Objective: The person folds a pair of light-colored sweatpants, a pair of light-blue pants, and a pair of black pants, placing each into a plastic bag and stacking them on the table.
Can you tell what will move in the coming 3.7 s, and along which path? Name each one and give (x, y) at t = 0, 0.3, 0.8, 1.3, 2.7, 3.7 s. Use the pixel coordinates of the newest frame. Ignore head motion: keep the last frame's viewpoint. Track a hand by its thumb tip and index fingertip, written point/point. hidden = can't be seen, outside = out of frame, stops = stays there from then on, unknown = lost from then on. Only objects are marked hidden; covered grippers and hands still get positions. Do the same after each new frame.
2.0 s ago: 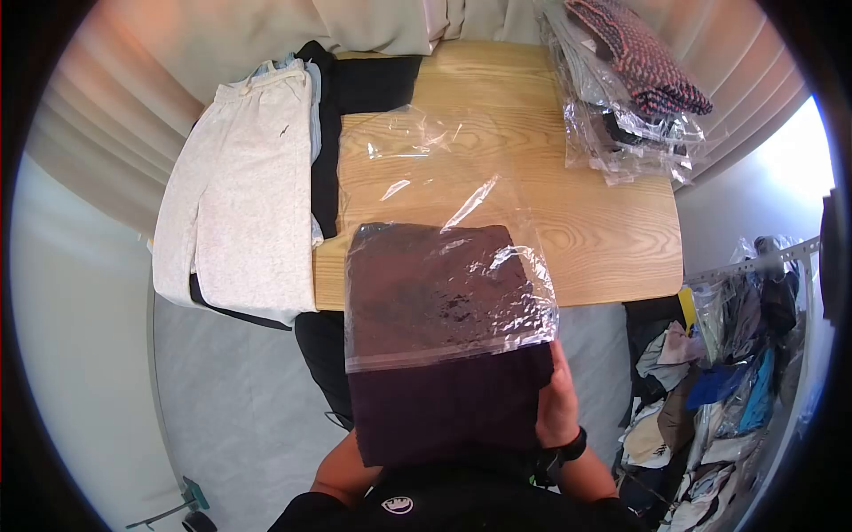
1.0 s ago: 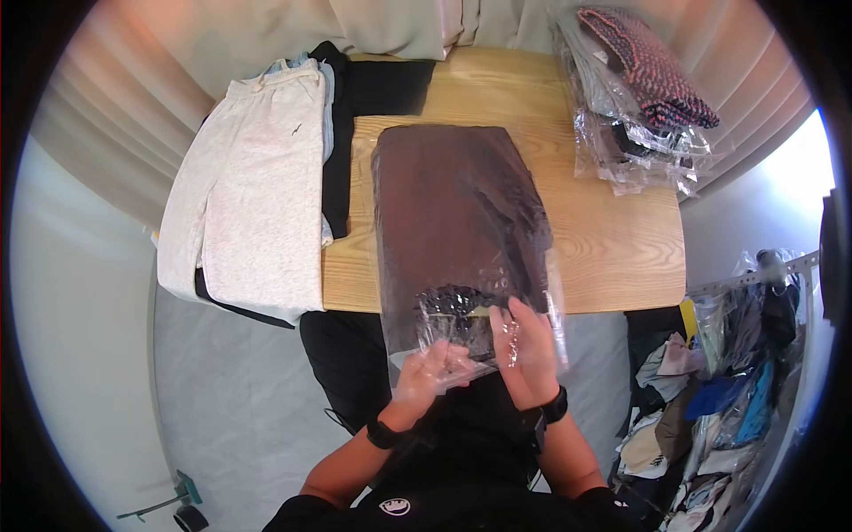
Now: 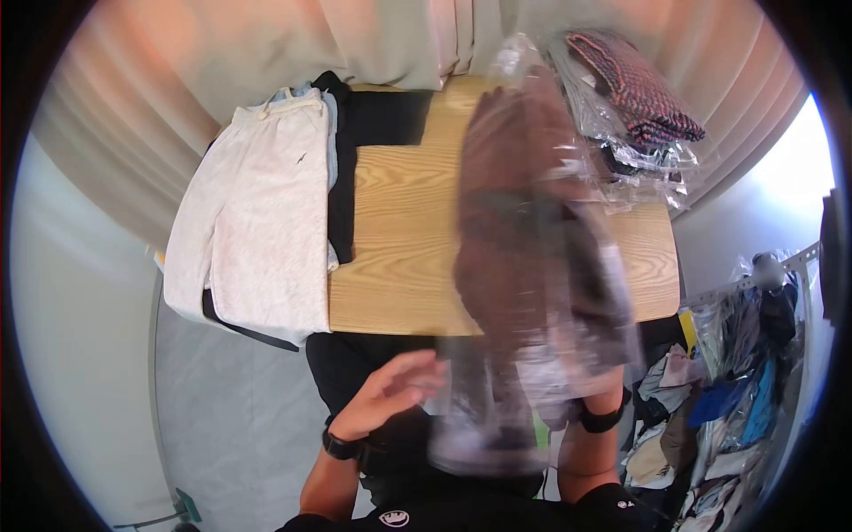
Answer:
dark brown folded pants: (535, 226) (491, 233) (501, 265) (525, 284) (633, 61) (623, 63)
clear plastic bag: (535, 259) (484, 253) (503, 279) (523, 299) (629, 70) (623, 72)
left hand: (428, 396)/(440, 356) (460, 384)/(475, 336) (485, 404)/(494, 380) (474, 406)/(488, 387) (451, 293)/(448, 280) (435, 281)/(424, 250)
right hand: (539, 324)/(552, 274) (481, 322)/(478, 276) (520, 421)/(515, 374) (568, 342)/(553, 331) (697, 118)/(682, 122) (535, 280)/(549, 246)

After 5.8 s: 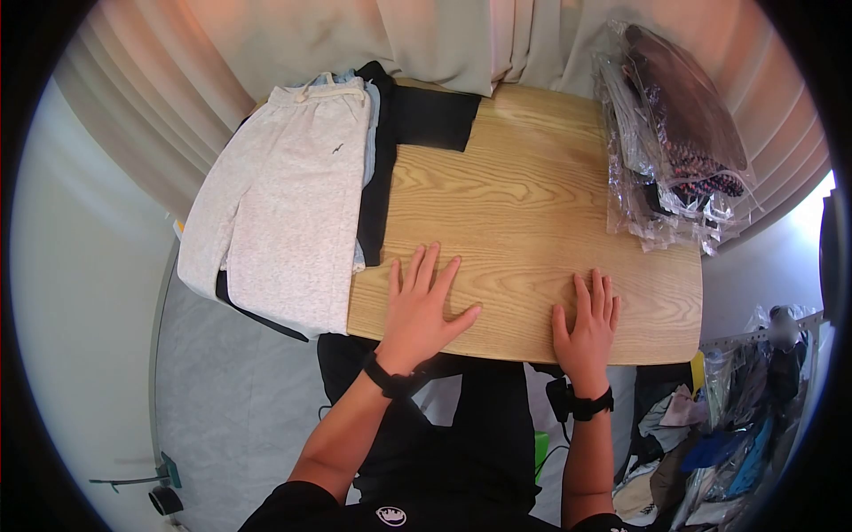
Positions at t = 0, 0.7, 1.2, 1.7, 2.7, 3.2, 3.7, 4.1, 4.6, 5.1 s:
light-colored sweatpants: (280, 199) (280, 199) (280, 199) (280, 199) (270, 185) (253, 185) (244, 171) (404, 251) (395, 279) (385, 286)

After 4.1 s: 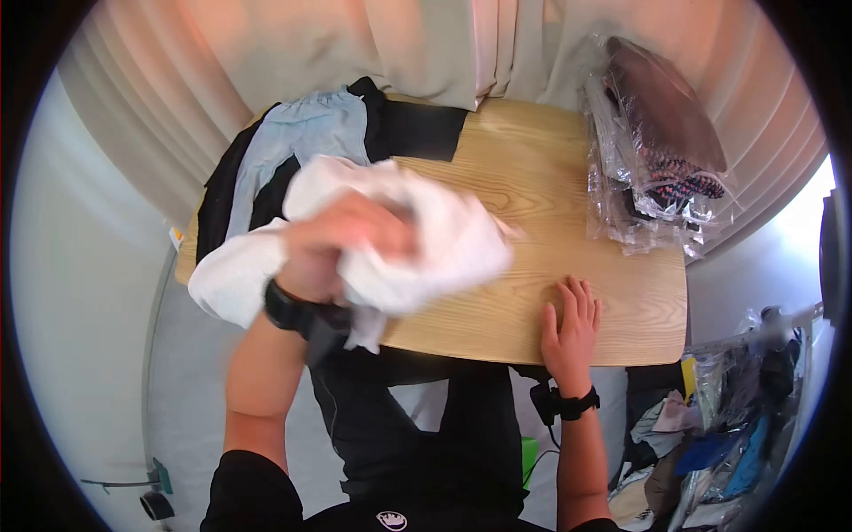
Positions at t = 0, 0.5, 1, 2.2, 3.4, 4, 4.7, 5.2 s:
light-colored sweatpants: (386, 253) (382, 285) (374, 292) (439, 271) (459, 291) (458, 316) (462, 300) (436, 285)
black pants: (273, 193) (273, 193) (273, 193) (273, 193) (273, 193) (273, 193) (273, 193) (228, 264)
left hand: (353, 231)/(405, 242) (261, 330)/(251, 313) (259, 313)/(255, 306) (252, 204)/(249, 197) (306, 355)/(307, 340) (231, 350)/(245, 353) (317, 401)/(314, 393) (150, 267)/(149, 255)
right hand: (552, 308)/(566, 284) (537, 298)/(554, 255) (469, 247)/(469, 201) (651, 316)/(668, 290) (650, 397)/(653, 376) (719, 382)/(718, 358) (709, 373)/(715, 349) (707, 298)/(711, 287)

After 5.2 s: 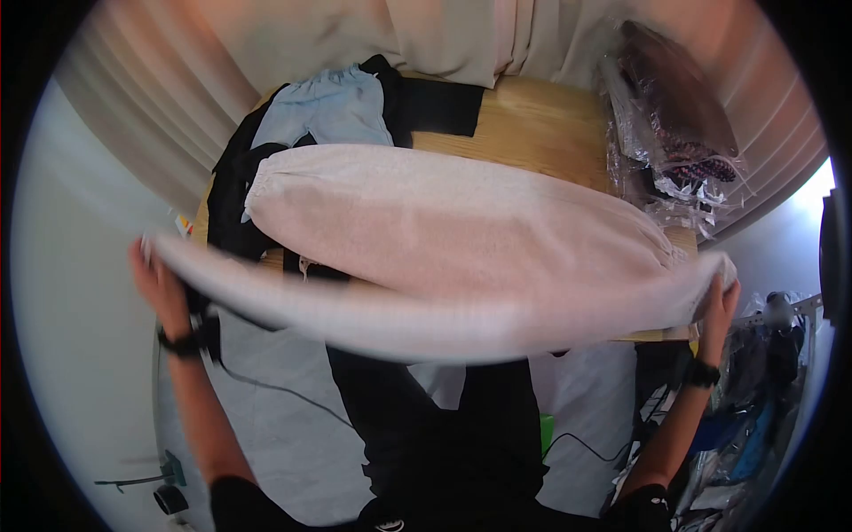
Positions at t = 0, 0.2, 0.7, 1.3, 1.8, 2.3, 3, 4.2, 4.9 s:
light-colored sweatpants: (466, 259) (481, 240) (469, 242) (459, 240) (467, 242) (471, 222) (481, 240) (474, 272) (474, 262)
black pants: (246, 246) (286, 250) (290, 260) (299, 175) stops
left hand: (162, 255)/(160, 243) (245, 175)/(230, 178) (280, 235)/(265, 234) (256, 340)/(257, 334) (260, 205)/(242, 197) (233, 164)/(221, 157) (272, 170)/(263, 172) (238, 198)/(235, 197) (244, 234)/(245, 247)
right hand: (719, 278)/(722, 268) (696, 256)/(700, 252) (686, 272)/(705, 259) (684, 272)/(703, 258) (696, 268)/(706, 262) (715, 254)/(715, 253) (687, 259)/(685, 254) (709, 273)/(707, 263) (703, 309)/(712, 301)

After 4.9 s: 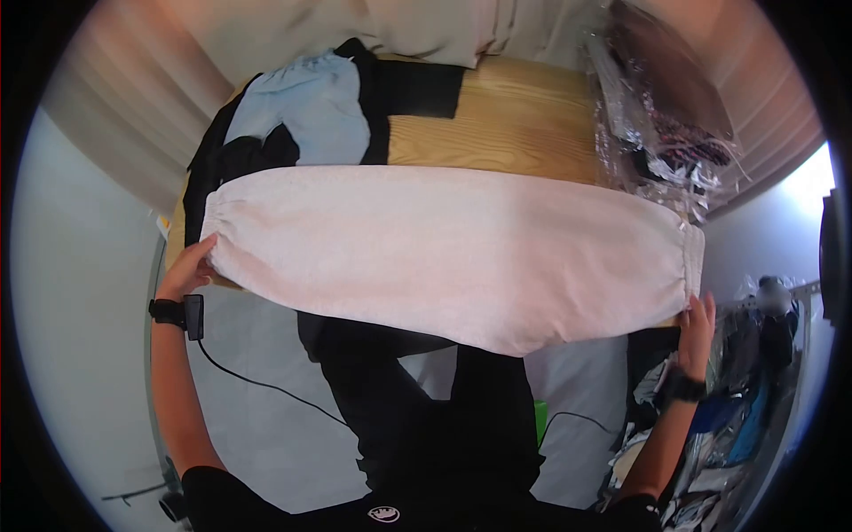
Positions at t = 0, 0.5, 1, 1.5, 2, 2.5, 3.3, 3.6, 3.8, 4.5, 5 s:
light-colored sweatpants: (459, 253) (465, 259) (535, 260) (562, 257) (514, 241) (476, 243) (509, 251) (539, 246) (541, 249) (544, 247) (552, 250)
left hand: (220, 234)/(222, 248) (220, 241)/(232, 227) (428, 239)/(384, 181) (555, 298)/(554, 255) (554, 307)/(556, 266) (521, 350)/(529, 319) (427, 306)/(415, 248) (440, 318)/(439, 280) (434, 330)/(439, 311) (451, 330)/(458, 312) (491, 294)/(524, 272)
right hand: (699, 295)/(707, 286) (694, 303)/(682, 285) (682, 294)/(673, 272) (684, 291)/(672, 269) (611, 293)/(640, 259) (442, 304)/(444, 249) (603, 306)/(587, 274) (542, 378)/(552, 367) (493, 380)/(509, 357) (492, 380)/(484, 374) (555, 361)/(573, 357)

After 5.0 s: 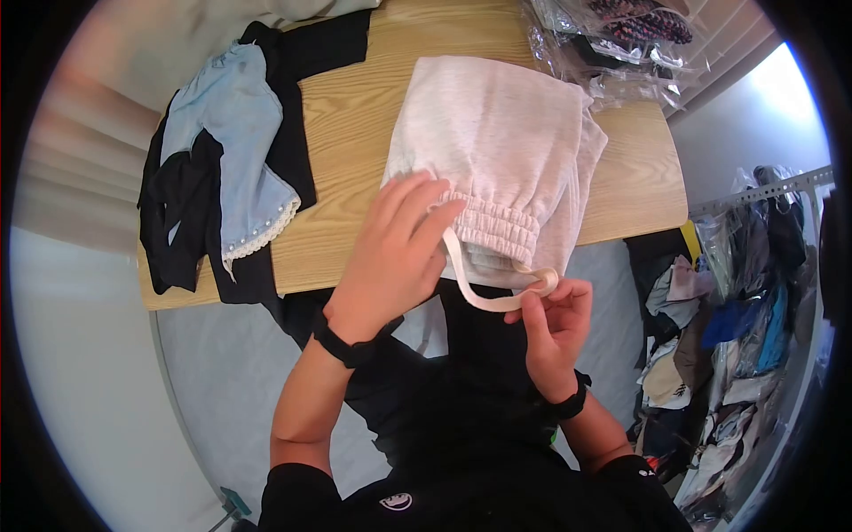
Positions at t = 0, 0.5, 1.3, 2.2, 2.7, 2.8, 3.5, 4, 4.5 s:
left hand: (433, 235)/(460, 200) (468, 197)/(470, 145) (419, 248)/(436, 230) (426, 216)/(434, 170) (427, 217)/(434, 176) (427, 218)/(436, 178) (405, 238)/(412, 215) (441, 239)/(436, 235) (405, 214)/(407, 221)
right hand: (530, 298)/(551, 289) (471, 315)/(473, 262) (443, 337)/(431, 294) (424, 340)/(422, 258) (442, 318)/(432, 249) (441, 300)/(438, 235) (508, 320)/(510, 305) (597, 256)/(593, 243) unknown

